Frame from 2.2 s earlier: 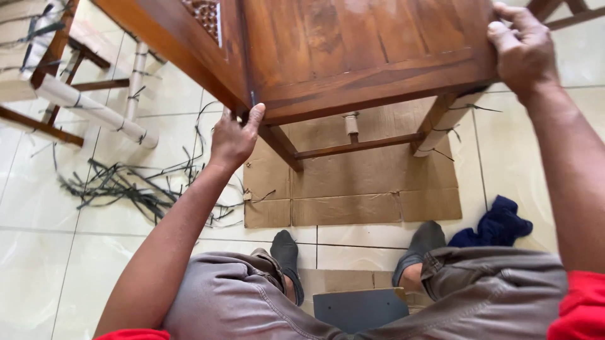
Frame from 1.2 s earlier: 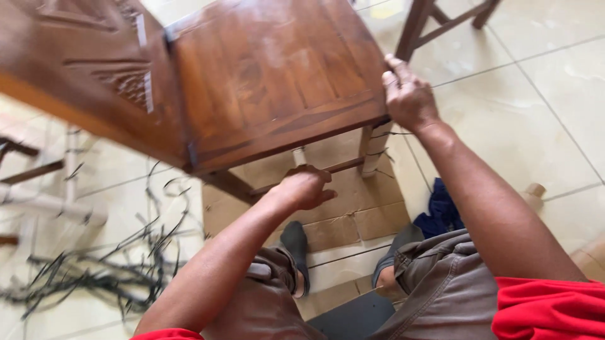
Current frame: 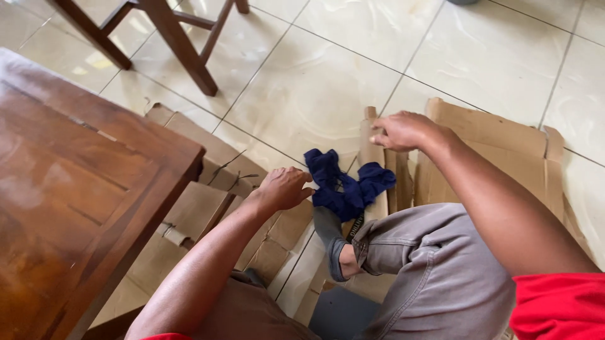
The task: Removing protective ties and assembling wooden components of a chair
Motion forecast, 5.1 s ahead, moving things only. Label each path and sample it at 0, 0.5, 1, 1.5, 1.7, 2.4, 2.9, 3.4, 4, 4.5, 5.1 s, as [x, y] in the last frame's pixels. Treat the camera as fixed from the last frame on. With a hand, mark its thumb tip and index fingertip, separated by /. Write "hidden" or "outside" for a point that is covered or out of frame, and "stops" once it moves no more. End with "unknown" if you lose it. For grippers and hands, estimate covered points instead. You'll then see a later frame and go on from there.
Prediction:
dark blue cloth: [345, 184] [345, 184] [336, 183] [322, 177] stops
narrow folded cardboard strip: [371, 117] [371, 117] [371, 117] [371, 117] [371, 117] [371, 117] [371, 117] [352, 126] [367, 146] [349, 119] [259, 131]
wide folded cardboard piece: [372, 165] [372, 165] [372, 165] [371, 160] [371, 160] [337, 161] stops
folded brown cardboard strip: hidden hidden hidden hidden hidden [383, 173] [367, 186] [349, 162] stops
left hand: [309, 190]/[308, 183] [308, 192]/[307, 184] [291, 198]/[291, 192] [285, 196]/[285, 192] [285, 196]/[286, 191] [283, 197]/[284, 191] [283, 198]/[284, 192] [284, 198]/[283, 192] [284, 197]/[284, 191] [284, 195]/[283, 188] [267, 150]/[259, 168]
right hand: [377, 142]/[377, 135] [375, 189]/[375, 173] [347, 199]/[343, 186] [367, 179]/[372, 170] [361, 187]/[383, 174] [360, 183]/[378, 172] [367, 181]/[387, 186] [370, 180]/[375, 196] [367, 185]/[371, 186] [352, 168]/[353, 170] [277, 208]/[278, 204]

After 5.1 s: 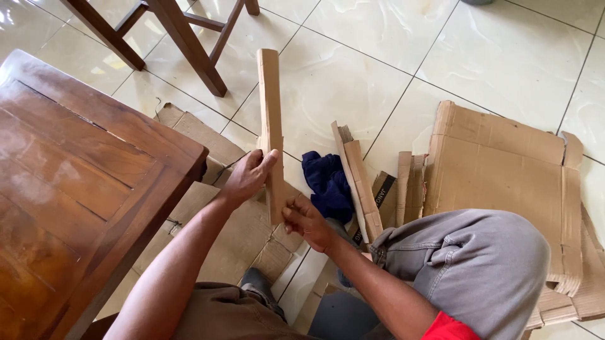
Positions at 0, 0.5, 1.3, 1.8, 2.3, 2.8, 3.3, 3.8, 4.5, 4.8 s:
narrow folded cardboard strip: [271, 137] [274, 164] [196, 235] [143, 247] [144, 228] [142, 223] [117, 228] [113, 235] [90, 253] [98, 258]
left hand: [278, 153]/[269, 171] [277, 187]/[263, 186] [234, 234]/[225, 227] [216, 249]/[207, 243] [211, 250]/[204, 237] [212, 235]/[209, 227] [211, 246]/[207, 241] [206, 241]/[202, 237] [200, 251]/[186, 234] [200, 261]/[184, 241]
right hand: [286, 211]/[286, 207] [280, 203]/[275, 196] [288, 178]/[292, 175] [253, 194]/[262, 186] [233, 191]/[249, 186] [237, 184]/[255, 183] [230, 204]/[227, 191] [239, 205]/[230, 197] [217, 216]/[226, 200] [219, 214]/[227, 200]

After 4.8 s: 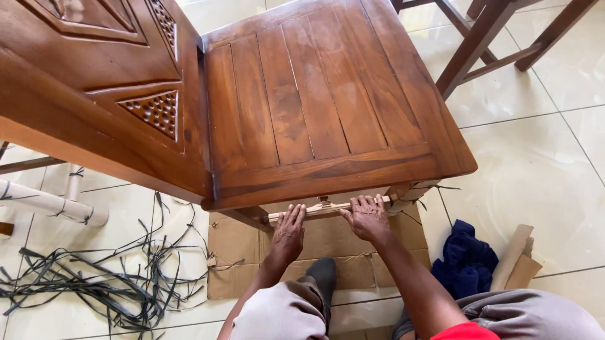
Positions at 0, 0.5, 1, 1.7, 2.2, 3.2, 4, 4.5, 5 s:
left hand: [300, 231]/[303, 207] [302, 227]/[306, 211] [300, 226]/[302, 219] [299, 226]/[303, 221] [301, 224]/[304, 219] [291, 224]/[292, 216] [239, 258]/[241, 243] [254, 238]/[250, 228] [235, 255]/[234, 245]
right hand: [342, 212]/[353, 204] [342, 215]/[355, 205] [346, 219]/[355, 208] [346, 221]/[351, 207] [343, 215]/[348, 214] [340, 220]/[351, 208] [326, 217]/[342, 185] [329, 225]/[331, 202] [297, 242]/[293, 236]

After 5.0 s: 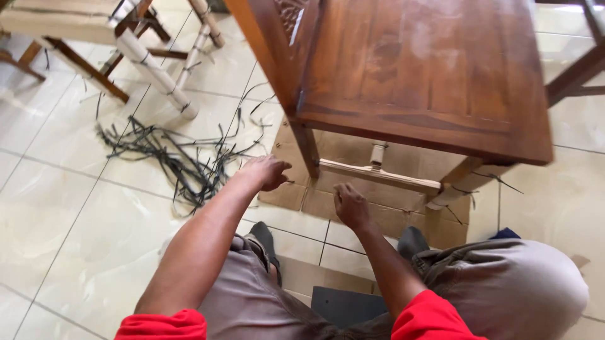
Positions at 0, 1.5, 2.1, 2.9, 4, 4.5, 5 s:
black plastic tie: hidden [282, 177] [266, 179] [330, 226] [375, 243] [380, 250] [378, 222]
left hand: [285, 179]/[286, 173] [278, 178]/[275, 163] [261, 178]/[258, 175] [333, 225]/[330, 221] [361, 254]/[363, 250] [347, 265]/[347, 259] [345, 224]/[342, 223]
right hand: [337, 195]/[334, 188] [312, 239]/[324, 209] [312, 240]/[326, 210] [334, 208]/[340, 209] [381, 213]/[381, 212] [399, 213]/[397, 213] [402, 211]/[401, 212]

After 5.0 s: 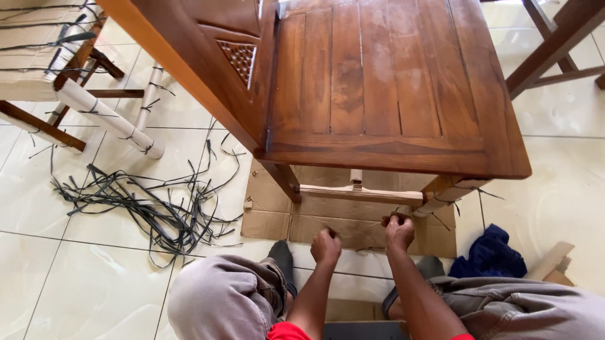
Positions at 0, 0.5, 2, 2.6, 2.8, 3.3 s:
black plastic tie: [369, 231] [369, 217] [390, 227] [385, 227] [386, 220] [389, 221]
left hand: [336, 239]/[333, 238] [344, 228]/[340, 215] [400, 192]/[393, 189] [397, 194]/[393, 190] stops
right hand: [391, 216]/[390, 216] [399, 213]/[399, 213] [405, 197]/[401, 204] [404, 199]/[398, 209] [395, 203]/[395, 211] [406, 194]/[404, 200]

